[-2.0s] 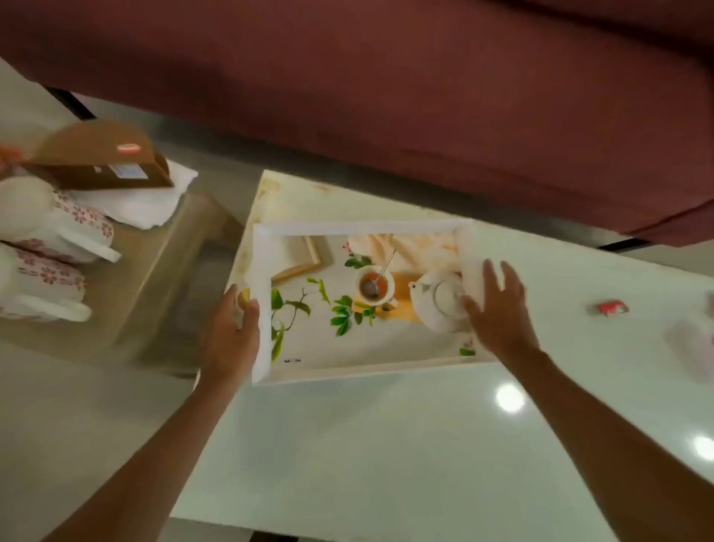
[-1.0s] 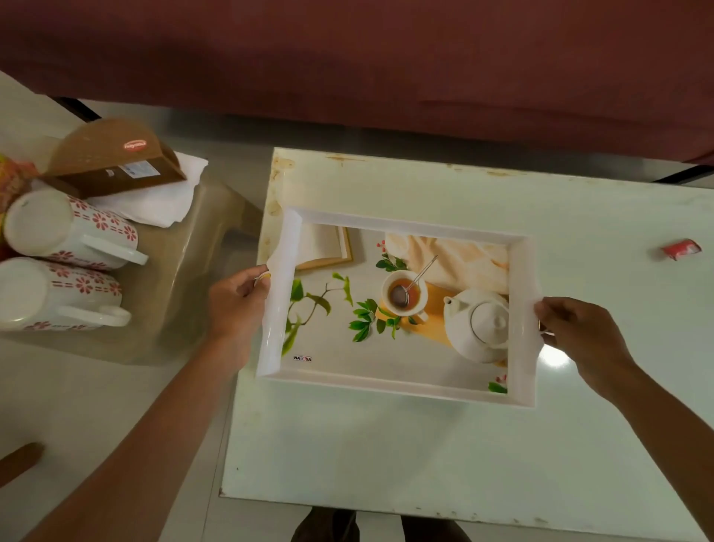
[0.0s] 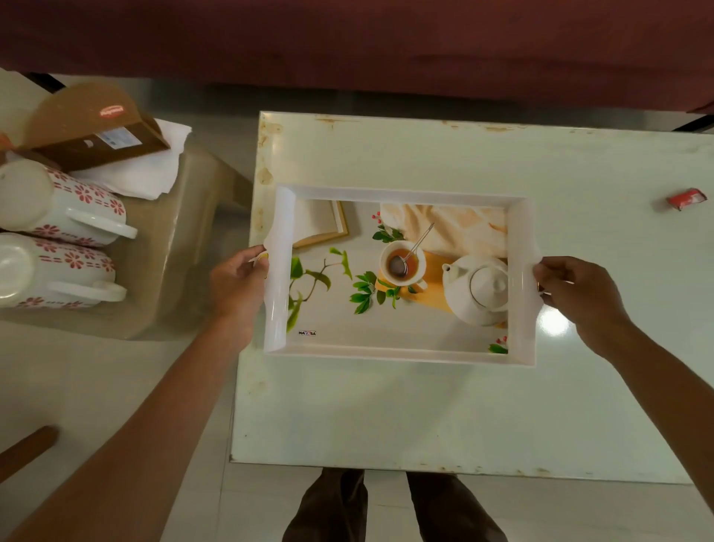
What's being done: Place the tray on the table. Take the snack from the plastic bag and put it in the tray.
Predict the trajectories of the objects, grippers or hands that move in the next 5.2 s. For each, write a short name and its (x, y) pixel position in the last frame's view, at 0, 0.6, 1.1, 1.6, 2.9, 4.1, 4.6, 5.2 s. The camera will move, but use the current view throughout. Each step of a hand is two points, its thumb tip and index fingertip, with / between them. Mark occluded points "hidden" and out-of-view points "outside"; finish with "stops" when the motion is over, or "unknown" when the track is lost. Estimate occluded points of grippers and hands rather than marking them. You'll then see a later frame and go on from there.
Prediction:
clear zip bag with blue seal: (7, 136) (7, 136) (7, 136) outside outside (580, 503) (544, 459) (413, 402)
left hand: (263, 257)/(261, 247) (199, 344)/(196, 316) outside outside unknown
right hand: (536, 267)/(535, 264) (533, 282)/(537, 260) (255, 360)/(243, 315) outside unknown

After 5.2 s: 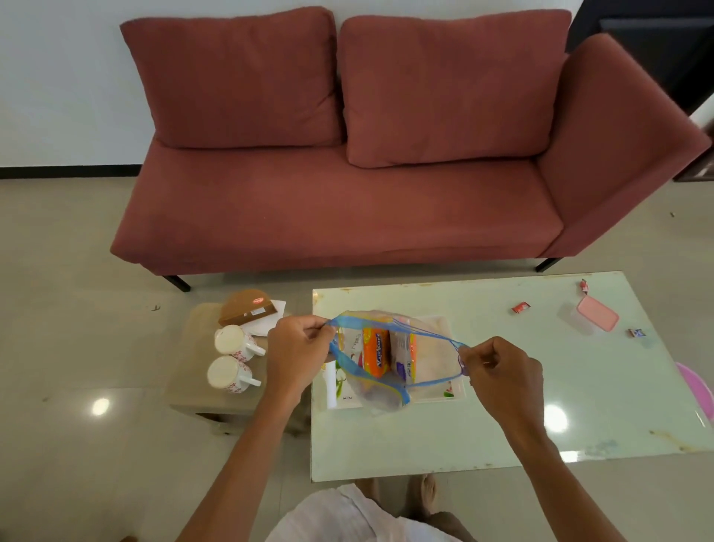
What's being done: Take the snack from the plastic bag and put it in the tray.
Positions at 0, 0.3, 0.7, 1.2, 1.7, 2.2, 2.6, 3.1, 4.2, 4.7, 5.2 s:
clear zip bag with blue seal: (388, 360) (403, 368) (415, 417) (446, 409) (469, 395) (423, 366) (392, 368) (399, 374) (394, 374) (376, 373) (374, 359)
orange Kurkure snack packet: hidden hidden hidden hidden (581, 323) (520, 327) (462, 332) (444, 323) stops
orange Kurkure snack packet: hidden hidden hidden hidden hidden hidden hidden hidden (390, 366) (425, 353) (459, 340)
left hand: (330, 325)/(333, 327) (356, 331)/(365, 338) (380, 359)/(384, 363) (404, 357)/(411, 367) (406, 361)/(421, 365) (368, 355)/(379, 343) (340, 362)/(369, 362) (359, 340)/(367, 352) (362, 356)/(377, 349) (342, 351)/(357, 346) (330, 346)/(347, 342)
right hand: (466, 347)/(471, 364) (471, 346)/(481, 350) (407, 411)/(390, 398) (466, 402)/(459, 397) (603, 308)/(578, 321) (531, 321)/(529, 325) (469, 327)/(471, 330) (451, 312)/(456, 312) (415, 394)/(390, 389) unknown

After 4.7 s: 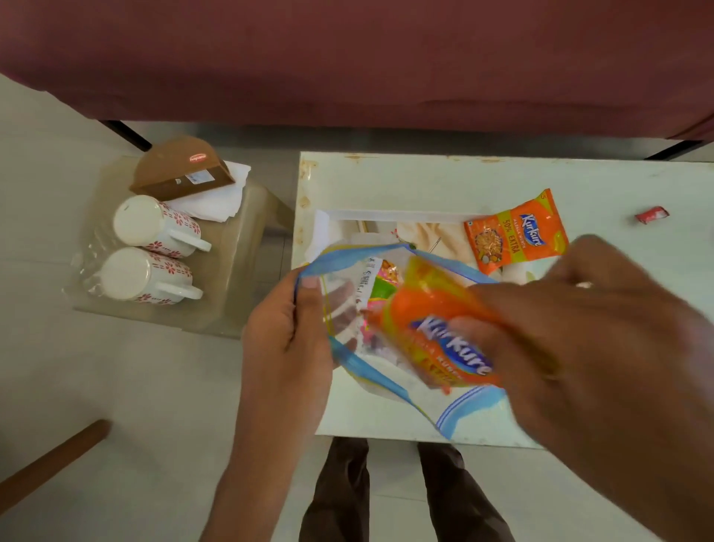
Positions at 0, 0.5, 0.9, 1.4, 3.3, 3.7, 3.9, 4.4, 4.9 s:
clear zip bag with blue seal: (385, 335) (384, 296) (413, 304) (439, 306) (379, 282) (375, 306) (384, 312) (402, 313) (440, 331)
orange Kurkure snack packet: (551, 325) (667, 294) (571, 320) (588, 319) stops
orange Kurkure snack packet: hidden hidden hidden hidden hidden (507, 323) (496, 319) (525, 304) (525, 304)
orange Kurkure snack packet: hidden hidden hidden hidden (420, 311) (420, 311) (420, 311) (420, 311) (398, 322)
left hand: (308, 274)/(346, 267) (282, 260)/(323, 254) (313, 265)/(350, 255) (345, 260)/(380, 254) (262, 237)/(318, 229) (264, 253)/(314, 252) (279, 263)/(334, 265) (311, 259)/(353, 264) (365, 270)/(407, 269)

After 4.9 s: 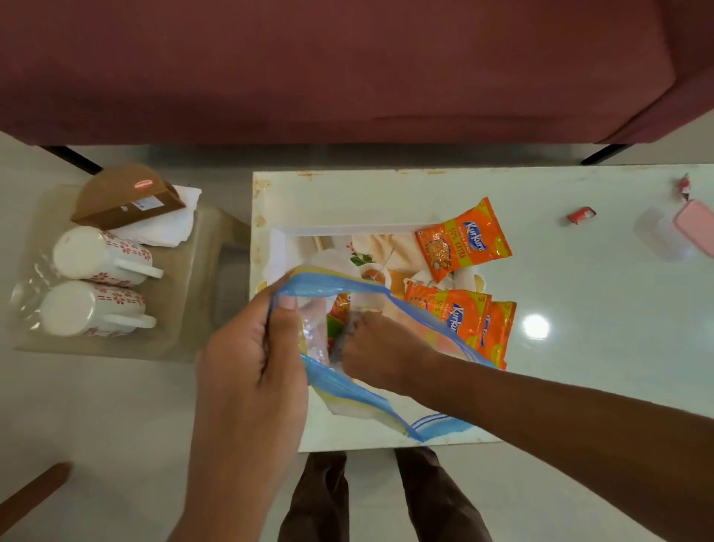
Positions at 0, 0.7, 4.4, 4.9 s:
clear zip bag with blue seal: (363, 346) (309, 319) hidden hidden
orange Kurkure snack packet: (348, 335) (538, 157) (456, 237) (456, 237)
pink and green snack packet: (336, 320) (336, 320) (397, 254) (404, 251)
left hand: (286, 296)/(331, 289) (209, 291)/(247, 287) unknown
right hand: (363, 352)/(364, 367) (547, 160)/(533, 129) (401, 226)/(417, 209) (313, 403)/(293, 318)

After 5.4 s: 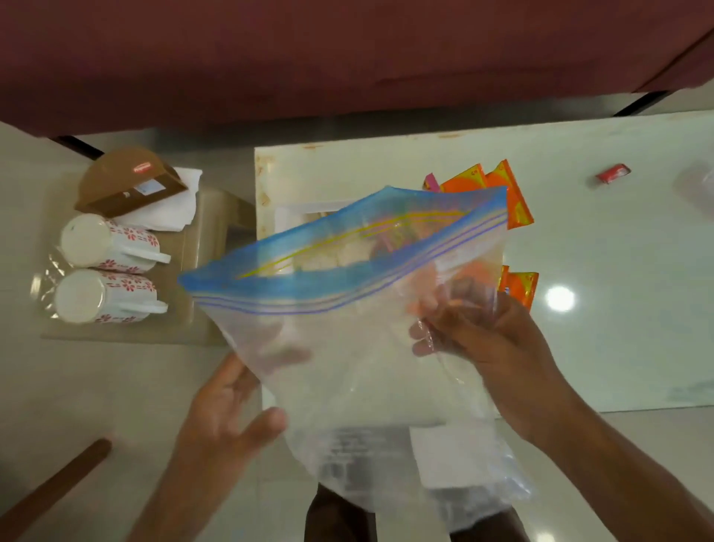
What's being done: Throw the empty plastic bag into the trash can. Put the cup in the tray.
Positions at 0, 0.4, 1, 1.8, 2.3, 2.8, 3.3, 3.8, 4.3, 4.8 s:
clear zip bag with blue seal: (374, 346) (448, 400) hidden hidden hidden outside outside outside outside hidden
left hand: (310, 400)/(288, 343) (292, 366)/(277, 353) outside unknown
right hand: (423, 308)/(429, 302) (546, 380)/(538, 372) outside unknown

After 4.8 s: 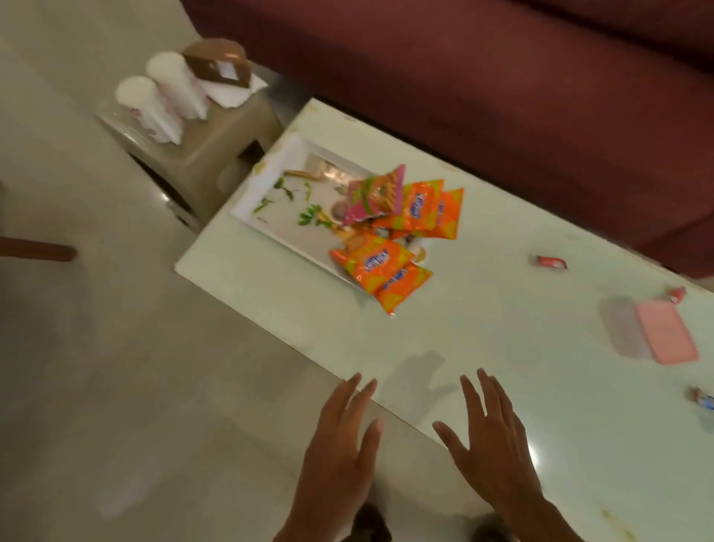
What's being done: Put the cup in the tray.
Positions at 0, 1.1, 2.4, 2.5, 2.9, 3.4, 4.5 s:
white mug with red flowers: (177, 85) (177, 85) (179, 48) (193, 71) (263, 127) (318, 166) (325, 162)
left hand: (379, 415)/(379, 375) (90, 142)/(99, 133) (154, 15)/(179, 20) (171, 40)/(196, 45) (256, 118)/(268, 123) (310, 148)/(318, 150) (295, 122)/(299, 123)
right hand: (438, 417)/(464, 377) (202, 179)/(221, 159) (189, 58)/(196, 27) (205, 75)/(210, 48) (270, 115)/(272, 109) (323, 153)/(339, 160) (338, 151)/(352, 151)

